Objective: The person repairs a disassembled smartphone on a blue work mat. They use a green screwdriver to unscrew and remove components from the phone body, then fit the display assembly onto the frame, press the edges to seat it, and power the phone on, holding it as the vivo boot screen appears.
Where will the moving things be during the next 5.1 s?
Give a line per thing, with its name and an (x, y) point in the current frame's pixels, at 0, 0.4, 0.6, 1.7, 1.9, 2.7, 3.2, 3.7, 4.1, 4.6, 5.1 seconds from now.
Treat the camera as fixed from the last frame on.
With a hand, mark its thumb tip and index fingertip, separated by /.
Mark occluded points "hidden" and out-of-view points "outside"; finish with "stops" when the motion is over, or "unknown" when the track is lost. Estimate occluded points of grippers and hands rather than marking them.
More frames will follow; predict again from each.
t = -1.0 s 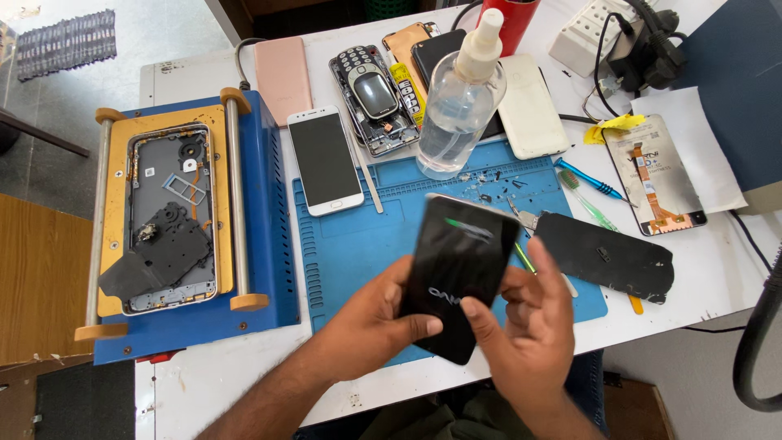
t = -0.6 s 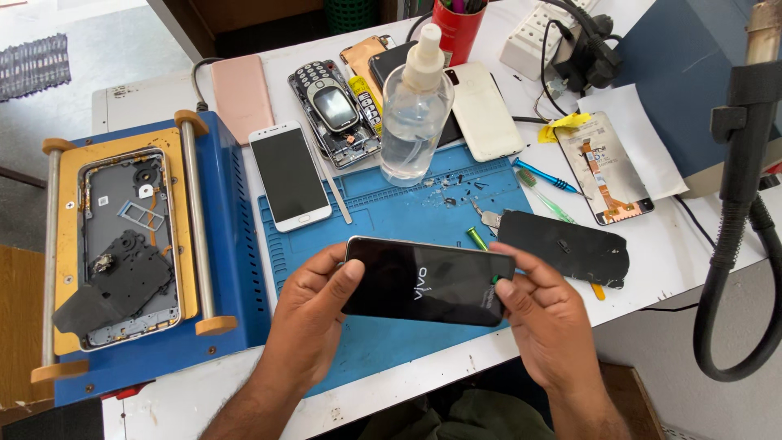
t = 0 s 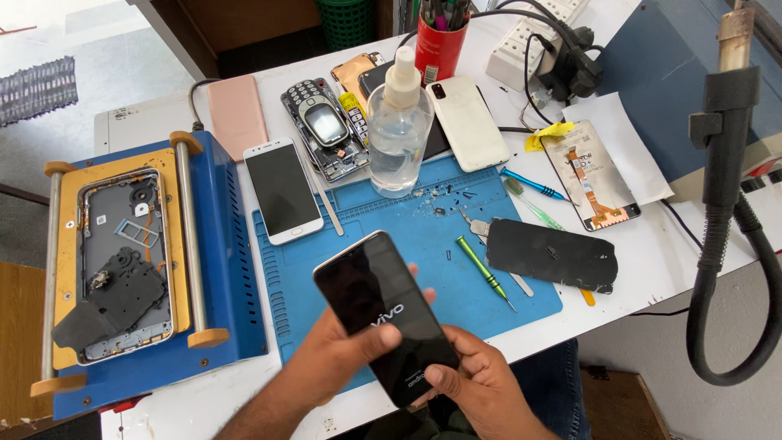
black vivo smartphone: (386, 318) (357, 307) (357, 305) (353, 293) (353, 292) (352, 297) (344, 304) (338, 287) (340, 288) (338, 297) (338, 299)
broken black screen panel: (551, 255) (551, 255) (548, 256) (548, 230) stops
bunch of yellow and green rubber bands: hidden hidden hidden hidden hidden hidden (620, 369) (448, 261) (447, 276) stops
left hand: (378, 311)/(393, 274) (371, 301)/(391, 271) (366, 294)/(387, 265) (365, 285)/(387, 261) (364, 281)/(388, 258) (363, 290)/(386, 264) (357, 296)/(375, 265) (348, 278)/(371, 250) (351, 280)/(373, 254) (351, 290)/(374, 261) (351, 290)/(364, 261)
right hand: (431, 361)/(414, 333) (502, 315)/(504, 269) (554, 300)/(559, 232) (521, 243)/(524, 238) (525, 241)/(528, 237) (556, 267)/(552, 263) (621, 361)/(609, 355) (466, 268)/(461, 252) (482, 281)/(469, 262) (577, 334)/(587, 326) (532, 256)/(546, 245)

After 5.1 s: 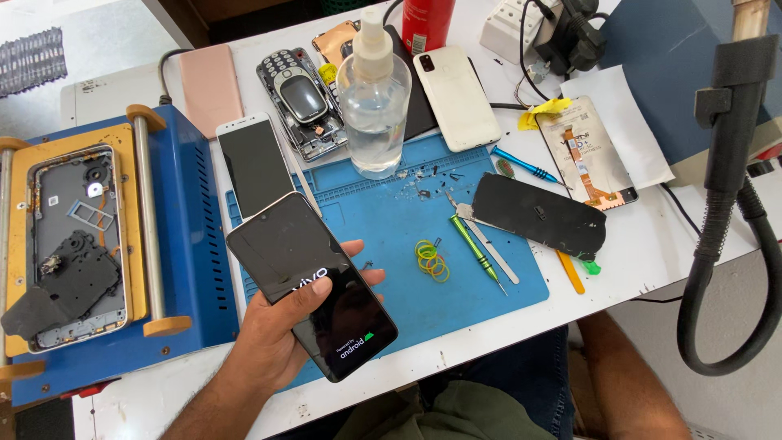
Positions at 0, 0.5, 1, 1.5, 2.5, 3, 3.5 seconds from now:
dark smartphone with colorful display: hidden hidden (584, 352) (549, 356) (503, 372) (497, 370) (504, 377)
right hand: (523, 240)/(539, 228) (522, 241)/(542, 229) (573, 336)/(562, 312) (565, 372)/(552, 328) (526, 368)/(511, 351) (511, 404)/(503, 342) (532, 356)/(503, 339)

